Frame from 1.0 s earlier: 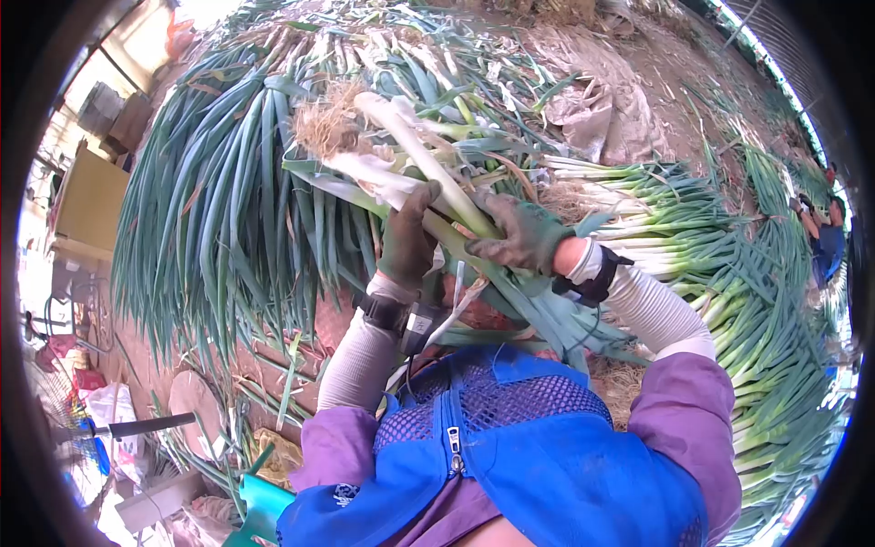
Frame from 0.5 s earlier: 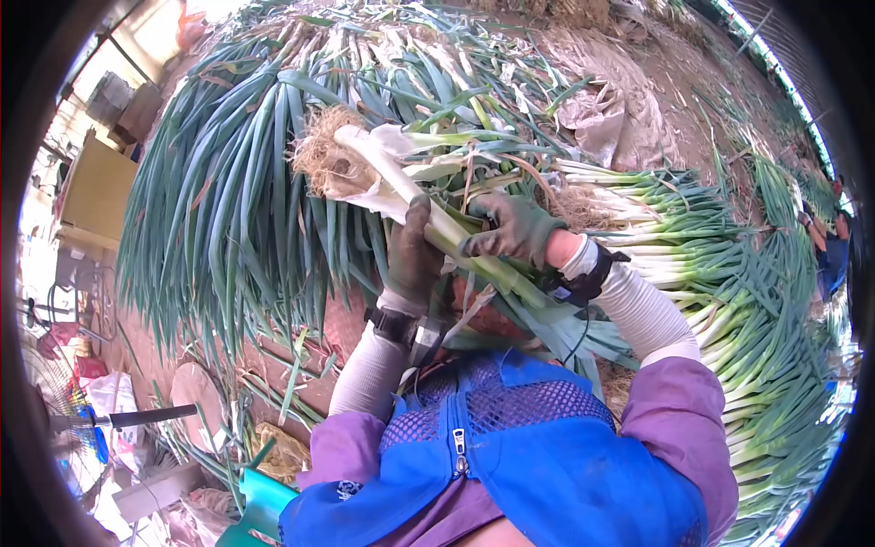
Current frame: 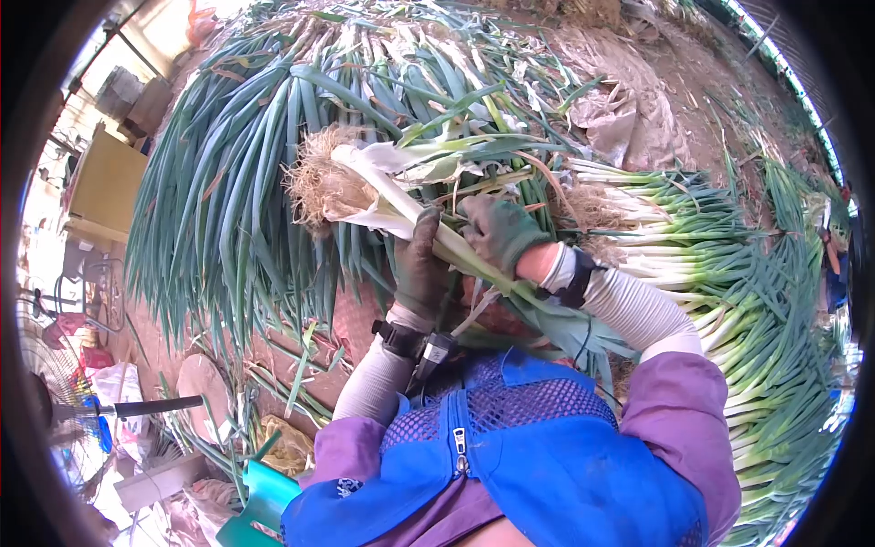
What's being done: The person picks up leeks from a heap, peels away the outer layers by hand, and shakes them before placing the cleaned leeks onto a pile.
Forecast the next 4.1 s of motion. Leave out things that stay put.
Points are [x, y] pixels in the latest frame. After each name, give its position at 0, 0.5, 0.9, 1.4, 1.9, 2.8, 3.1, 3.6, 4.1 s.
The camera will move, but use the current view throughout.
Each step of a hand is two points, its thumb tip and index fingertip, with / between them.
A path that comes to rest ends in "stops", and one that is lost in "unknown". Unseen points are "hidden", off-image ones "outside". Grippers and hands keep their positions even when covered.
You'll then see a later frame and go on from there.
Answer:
bunch of leeks with roots: [444, 243] [468, 241] [484, 260] [503, 228] [504, 238] [491, 248] [501, 245] [494, 252] [502, 253]
peeled outer leek layers: [451, 157] [431, 110] outside [448, 195] [518, 19] [537, 0] [560, 101] [603, 31] [459, 159]
left hand: [431, 218]/[431, 211] [476, 246]/[483, 204] [497, 271]/[499, 243] [499, 216]/[506, 197] [516, 229]/[521, 223] [507, 268]/[510, 265] [516, 264]/[528, 235] [504, 269]/[506, 257] [529, 274]/[530, 264]
right hand: [465, 225]/[464, 213] [439, 134]/[418, 100] [498, 12]/outside [470, 187]/[470, 168] [522, 11]/outside [552, 5]/[562, 4] [515, 113]/[491, 108] [553, 44]/[548, 44] [454, 138]/[444, 115]

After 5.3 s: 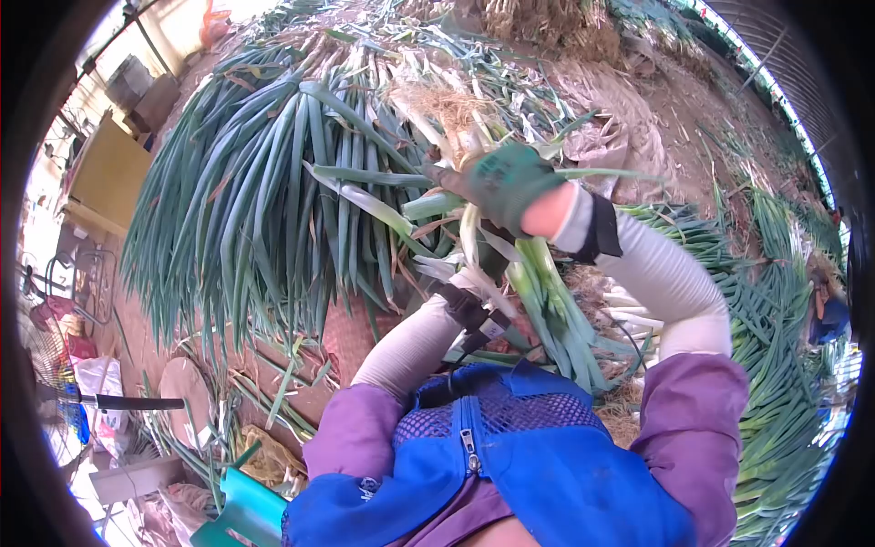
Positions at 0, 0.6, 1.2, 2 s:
bunch of leeks with roots: [503, 226] [520, 208] [516, 239] [518, 230]
peeled outer leek layers: [472, 219] [492, 53] [476, 219] [486, 235]
left hand: [510, 231]/[512, 203] [542, 200]/[524, 186] [518, 215]/[514, 195] [489, 215]/[498, 209]
right hand: [473, 195]/[460, 181] [499, 32]/[495, 20] [503, 183]/[502, 162] [499, 201]/[489, 191]

